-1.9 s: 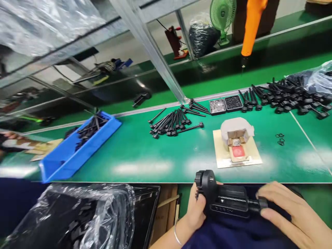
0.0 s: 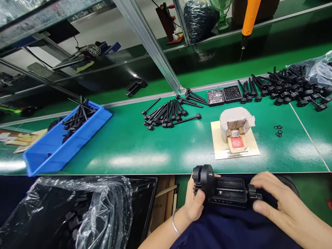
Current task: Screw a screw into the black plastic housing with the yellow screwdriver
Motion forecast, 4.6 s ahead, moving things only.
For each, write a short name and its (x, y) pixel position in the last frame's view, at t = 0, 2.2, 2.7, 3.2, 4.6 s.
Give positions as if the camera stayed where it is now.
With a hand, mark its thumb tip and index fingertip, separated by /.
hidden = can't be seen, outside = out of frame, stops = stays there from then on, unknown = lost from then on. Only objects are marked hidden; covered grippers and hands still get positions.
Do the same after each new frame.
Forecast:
black plastic housing: (224, 189) hidden (262, 140) (251, 129) (251, 132)

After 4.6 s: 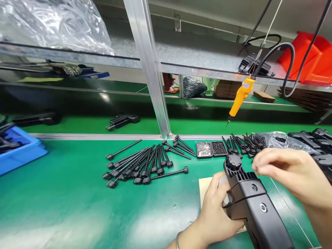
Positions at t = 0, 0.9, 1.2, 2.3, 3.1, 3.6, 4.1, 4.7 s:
black plastic housing: (253, 206) (256, 207) (252, 205) (243, 200) (255, 206) (256, 208) (256, 206) (256, 204)
right hand: (250, 164)/(254, 171) (272, 189)/(253, 190) (220, 145)/(222, 146) (217, 136)/(219, 138) (248, 193)/(258, 198) (245, 191)/(259, 196) (248, 191)/(257, 184) (238, 88)/(244, 87)

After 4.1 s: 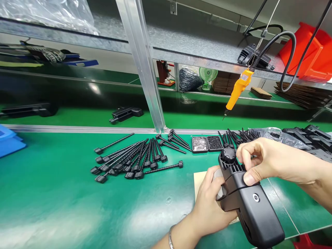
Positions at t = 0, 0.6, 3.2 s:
black plastic housing: (249, 199) (249, 197) (245, 190)
left hand: (240, 200)/(238, 177) (240, 204)/(239, 184) (235, 199)/(237, 185)
right hand: (242, 184)/(252, 177) (236, 80)/(242, 80) unknown

